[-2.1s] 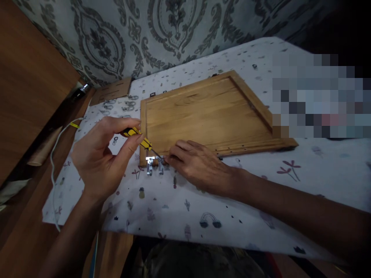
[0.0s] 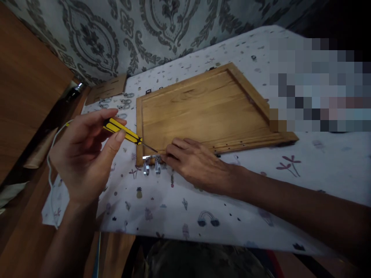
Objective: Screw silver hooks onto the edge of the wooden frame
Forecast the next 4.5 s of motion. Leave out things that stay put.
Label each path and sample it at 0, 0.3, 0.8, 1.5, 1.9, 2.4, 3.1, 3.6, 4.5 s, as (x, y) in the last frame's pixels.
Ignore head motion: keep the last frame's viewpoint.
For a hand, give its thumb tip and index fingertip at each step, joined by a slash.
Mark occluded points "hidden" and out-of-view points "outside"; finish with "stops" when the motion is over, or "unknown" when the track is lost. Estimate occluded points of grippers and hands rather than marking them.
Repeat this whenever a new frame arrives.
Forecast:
yellow and black screwdriver: (132, 136) (132, 141) (133, 142) (135, 147) (135, 144) stops
left hand: (127, 133)/(117, 109) (126, 140)/(117, 114) (128, 140)/(120, 115) (135, 145)/(132, 122) (130, 146)/(127, 116) (135, 138)/(136, 117) (133, 137)/(132, 115) (132, 138)/(132, 120) (133, 139)/(136, 116)

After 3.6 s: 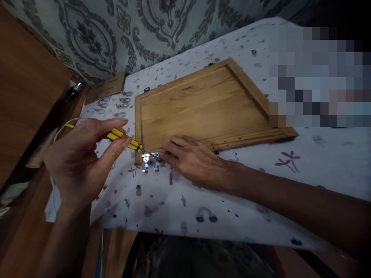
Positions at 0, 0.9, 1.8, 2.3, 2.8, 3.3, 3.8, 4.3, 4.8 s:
left hand: (128, 136)/(127, 118) (129, 138)/(131, 114) (126, 136)/(119, 116) (129, 138)/(126, 117) (128, 132)/(128, 115) (129, 132)/(126, 111) (122, 134)/(112, 112) (124, 137)/(120, 116) (128, 140)/(130, 116)

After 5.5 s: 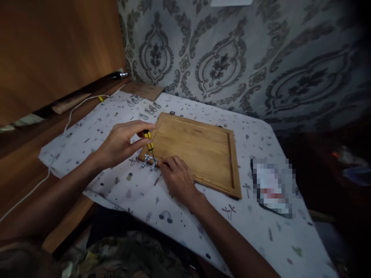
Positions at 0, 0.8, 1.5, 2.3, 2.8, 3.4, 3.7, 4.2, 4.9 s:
yellow and black screwdriver: (150, 144) (153, 143) (144, 136) (147, 139) (148, 141) (151, 143) (147, 137) (163, 144) (163, 145)
left hand: (151, 139)/(157, 130) (159, 143)/(162, 133) (147, 133)/(153, 123) (151, 139)/(157, 131) (157, 125)/(152, 138) (163, 122)/(148, 146) (159, 98)/(137, 132) (167, 111)/(157, 141) (169, 115)/(158, 142)

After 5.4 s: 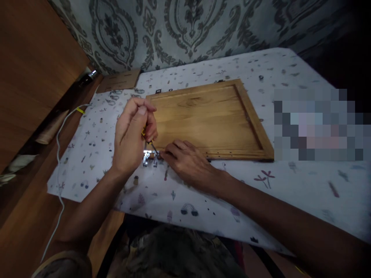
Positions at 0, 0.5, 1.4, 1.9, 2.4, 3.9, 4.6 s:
left hand: (153, 101)/(151, 114) (158, 108)/(159, 112) (152, 107)/(154, 115) (141, 87)/(152, 115) (144, 117)/(148, 119) (140, 106)/(140, 113) (141, 102)/(140, 109)

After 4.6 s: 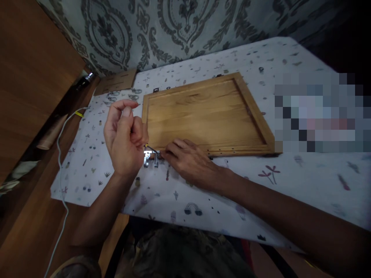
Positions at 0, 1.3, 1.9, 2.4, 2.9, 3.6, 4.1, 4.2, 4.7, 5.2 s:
left hand: (136, 102)/(136, 110) (137, 109)/(137, 115) (143, 110)/(142, 113) (143, 110)/(140, 110) (145, 109)/(145, 112) (142, 106)/(145, 118) (144, 108)/(145, 117) (142, 108)/(143, 117) stops

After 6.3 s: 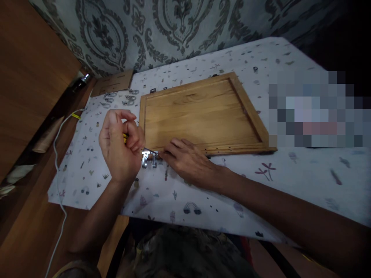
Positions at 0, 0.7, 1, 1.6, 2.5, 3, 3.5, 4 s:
left hand: (115, 100)/(133, 121) (119, 108)/(135, 128) (129, 108)/(137, 125) (127, 103)/(137, 116) (135, 99)/(139, 120) (131, 104)/(141, 125) (132, 100)/(139, 122) (123, 98)/(139, 123)

